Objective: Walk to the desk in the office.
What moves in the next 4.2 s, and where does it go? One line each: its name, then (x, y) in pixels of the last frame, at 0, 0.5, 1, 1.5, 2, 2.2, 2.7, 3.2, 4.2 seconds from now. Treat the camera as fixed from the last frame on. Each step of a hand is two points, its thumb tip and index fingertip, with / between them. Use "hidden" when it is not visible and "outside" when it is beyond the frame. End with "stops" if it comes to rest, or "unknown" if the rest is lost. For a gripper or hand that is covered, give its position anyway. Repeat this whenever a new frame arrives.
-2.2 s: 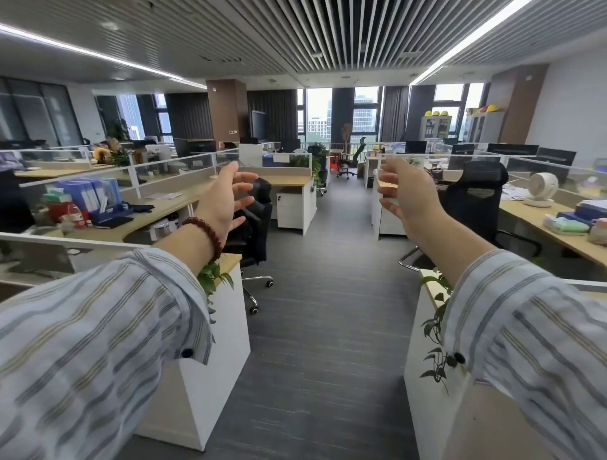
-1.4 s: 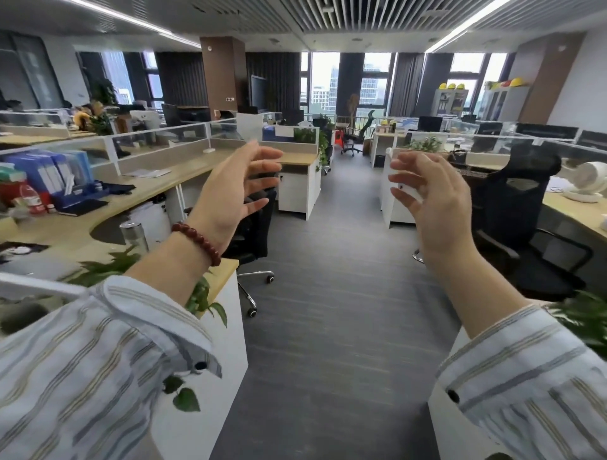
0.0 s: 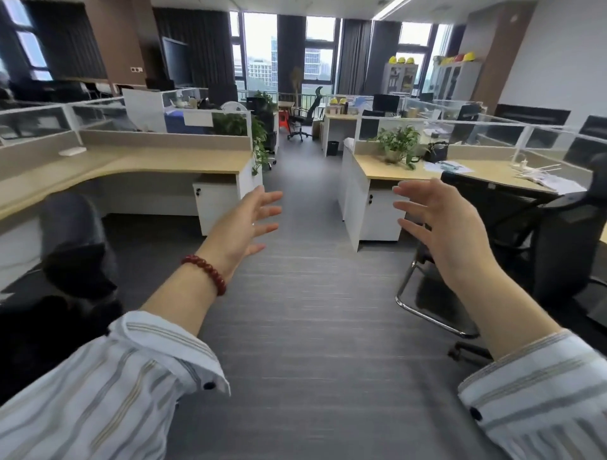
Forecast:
left hand: (259, 182)/(288, 189) (303, 116)/(315, 123) (307, 97)/(315, 101) (300, 84)/(306, 88) (302, 83)/(308, 87) (302, 78)/(307, 80) (299, 76)/(303, 78) (314, 80)/(317, 83) (361, 89)/(363, 92)
right hand: (426, 181)/(398, 182) (386, 118)/(373, 119) (358, 94)/(350, 95) (339, 82)/(333, 83) (334, 82)/(329, 82) (331, 76)/(327, 77) (324, 75)/(320, 75) (334, 79)/(331, 78) (361, 86)/(360, 86)

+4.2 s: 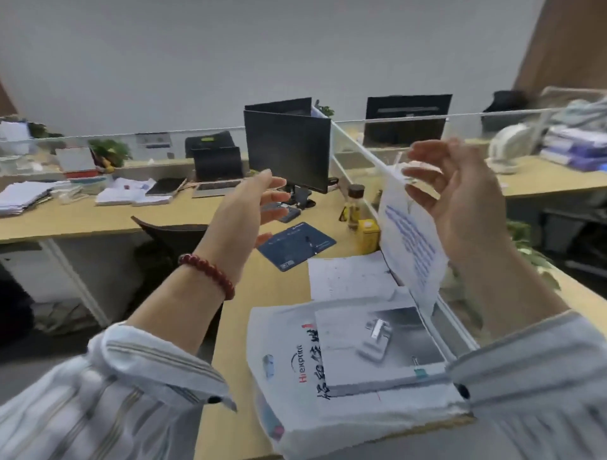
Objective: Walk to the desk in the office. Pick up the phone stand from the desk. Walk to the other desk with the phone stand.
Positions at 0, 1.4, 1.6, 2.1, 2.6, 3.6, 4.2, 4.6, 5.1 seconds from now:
white folding phone stand with cartoon print: (376, 340) (376, 340) (373, 339) (384, 305) (348, 230) outside outside outside outside
left hand: (268, 173)/(288, 183) (373, 307)/(372, 315) (371, 319)/(376, 320) (381, 289)/(387, 295) (338, 213)/(345, 224) outside outside outside outside
right hand: (447, 140)/(415, 149) (390, 319)/(390, 323) (377, 321)/(382, 331) (387, 286)/(388, 296) (357, 214)/(354, 226) outside outside outside outside

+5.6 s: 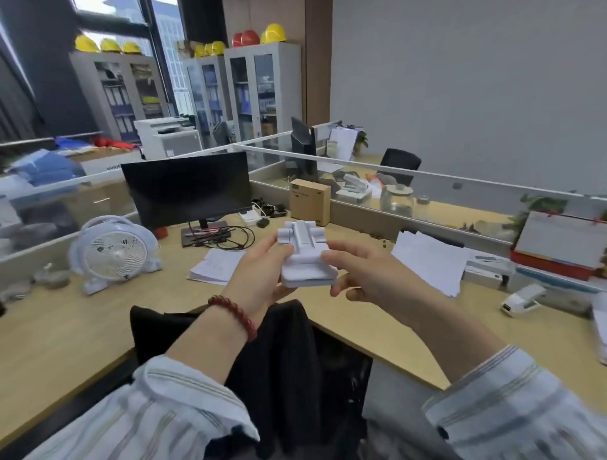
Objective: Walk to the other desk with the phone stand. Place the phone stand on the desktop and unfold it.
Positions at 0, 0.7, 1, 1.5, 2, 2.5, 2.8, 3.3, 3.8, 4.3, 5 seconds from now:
white folding phone stand with cartoon print: (305, 253) (280, 179) (279, 179) (275, 192) (266, 219) (266, 229) stops
left hand: (290, 243)/(303, 231) (272, 177)/(276, 170) (272, 179)/(276, 171) (271, 191)/(273, 184) (263, 219)/(263, 214) (261, 228)/(263, 223) (261, 230)/(263, 227) (259, 231)/(254, 224) (271, 238)/(257, 218) stops
right hand: (321, 248)/(313, 241) (289, 174)/(285, 175) (285, 179)/(279, 178) (279, 191)/(276, 193) (268, 217)/(267, 219) (269, 227)/(268, 229) (269, 228)/(268, 230) (273, 222)/(271, 220) (268, 238)/(260, 224) (268, 236)/(261, 227) (263, 223)/(261, 223)

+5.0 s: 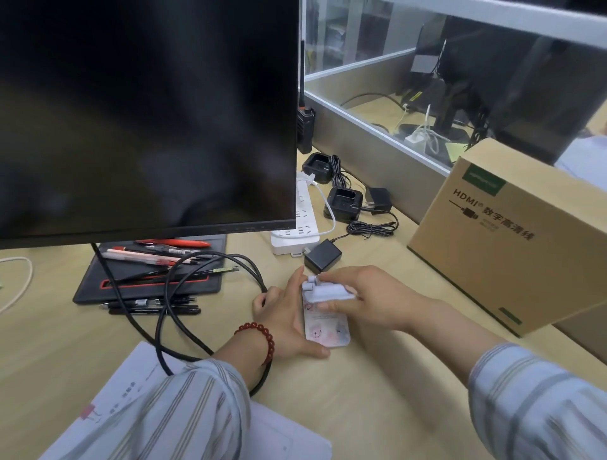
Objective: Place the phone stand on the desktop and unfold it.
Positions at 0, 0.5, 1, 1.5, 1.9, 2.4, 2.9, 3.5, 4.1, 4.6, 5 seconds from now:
white folding phone stand with cartoon print: (325, 308) (325, 295) stops
left hand: (333, 348)/(303, 263) (335, 351)/(313, 273) (337, 349)/(314, 270) (336, 352)/(322, 278) (336, 350)/(320, 279) (337, 353)/(321, 282) (339, 354)/(322, 274) (316, 281)/(307, 302) (328, 323)/(314, 287) (330, 323)/(316, 296) (329, 322)/(318, 298)
right hand: (318, 303)/(313, 284) (316, 250)/(318, 262) (330, 243)/(332, 279) (321, 288)/(320, 277) (322, 282)/(319, 272) (327, 271)/(325, 280) (324, 290)/(324, 280) (333, 293)/(331, 296) (334, 268)/(327, 291) (334, 267)/(331, 290) (332, 270)/(327, 286)

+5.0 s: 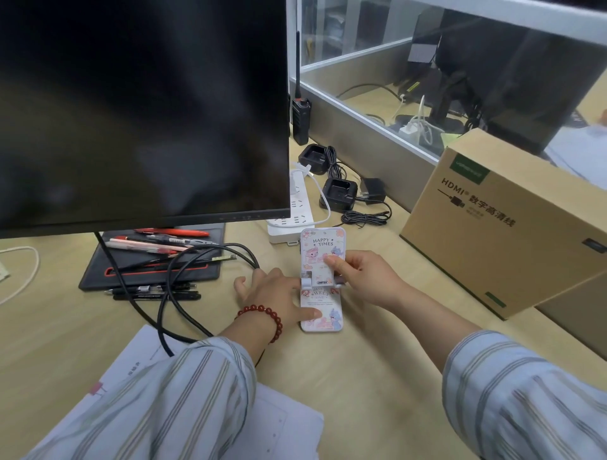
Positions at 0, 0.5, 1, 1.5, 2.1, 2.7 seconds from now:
left hand: (322, 307)/(313, 284) (312, 342)/(308, 264) (323, 331)/(304, 265) (316, 323)/(317, 260) (310, 325)/(315, 264) (317, 327)/(312, 263)
right hand: (325, 257)/(320, 272) (327, 336)/(325, 255) (333, 325)/(317, 266) (328, 320)/(330, 258) (320, 323)/(321, 261) (326, 323)/(320, 260)

